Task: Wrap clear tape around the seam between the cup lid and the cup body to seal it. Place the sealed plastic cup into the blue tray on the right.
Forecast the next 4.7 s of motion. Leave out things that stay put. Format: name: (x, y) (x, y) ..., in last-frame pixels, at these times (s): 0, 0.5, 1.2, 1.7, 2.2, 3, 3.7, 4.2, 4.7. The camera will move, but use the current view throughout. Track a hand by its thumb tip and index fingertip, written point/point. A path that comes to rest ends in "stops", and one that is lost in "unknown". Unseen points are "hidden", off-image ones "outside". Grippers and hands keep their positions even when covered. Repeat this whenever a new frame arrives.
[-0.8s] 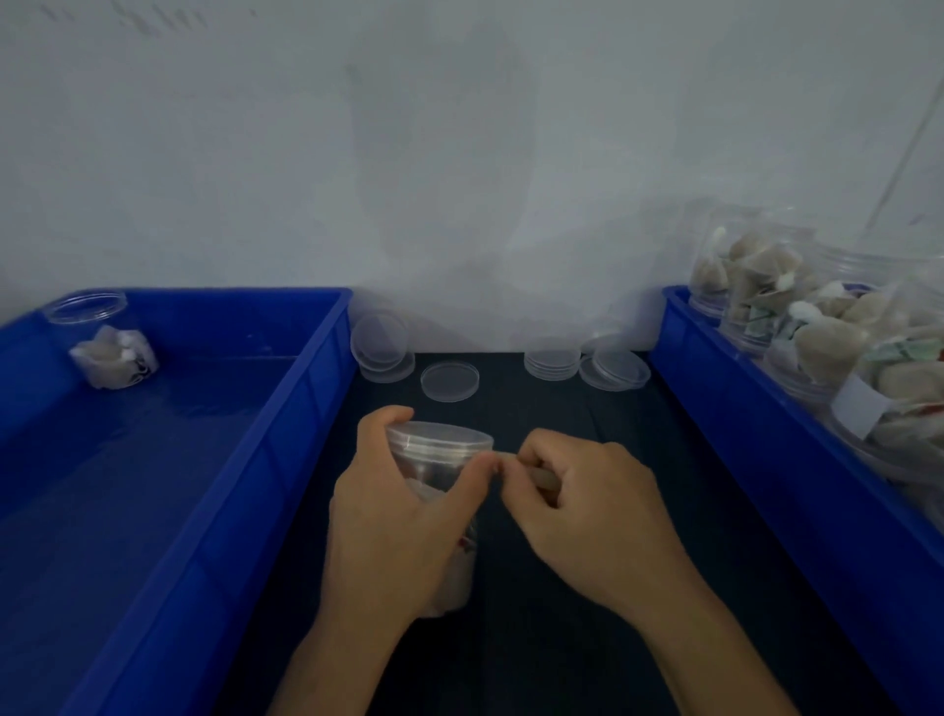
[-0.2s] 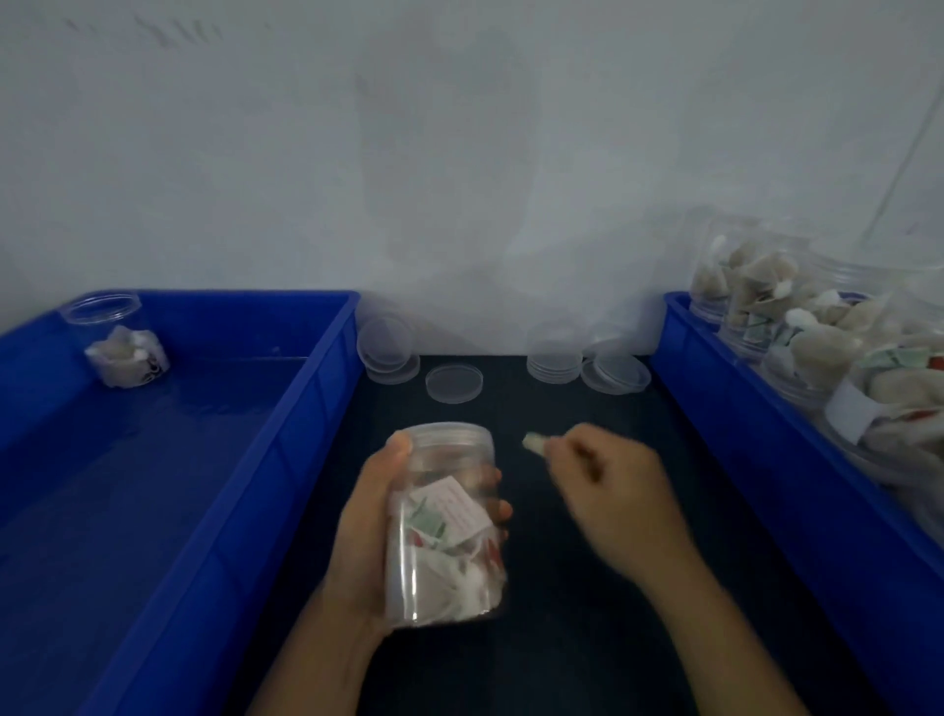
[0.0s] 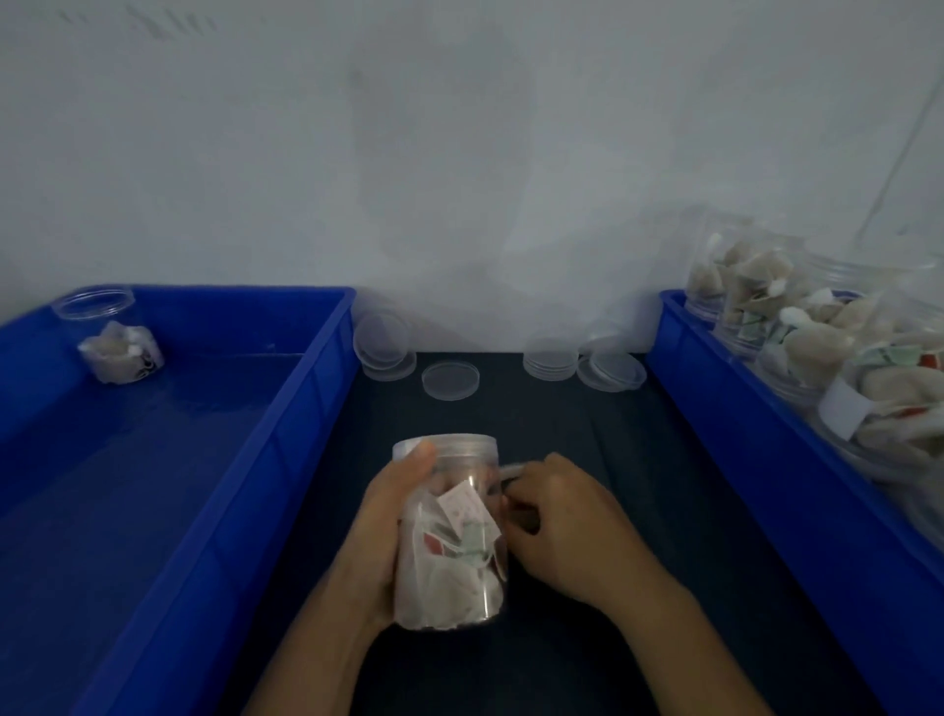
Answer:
clear lidded plastic cup of tea bags: (450, 531) (475, 528) (473, 527) (474, 527) (472, 531) (557, 534) outside outside outside
roll of clear tape: (524, 480) hidden hidden hidden hidden hidden (518, 504) hidden hidden
left hand: (444, 460)/(487, 476) (458, 448)/(457, 437) stops
right hand: (494, 512)/(526, 538) (481, 451)/(471, 400) (491, 449)/(479, 404) (492, 452)/(478, 407) (508, 455)/(489, 406) (611, 451)/(608, 384) unknown

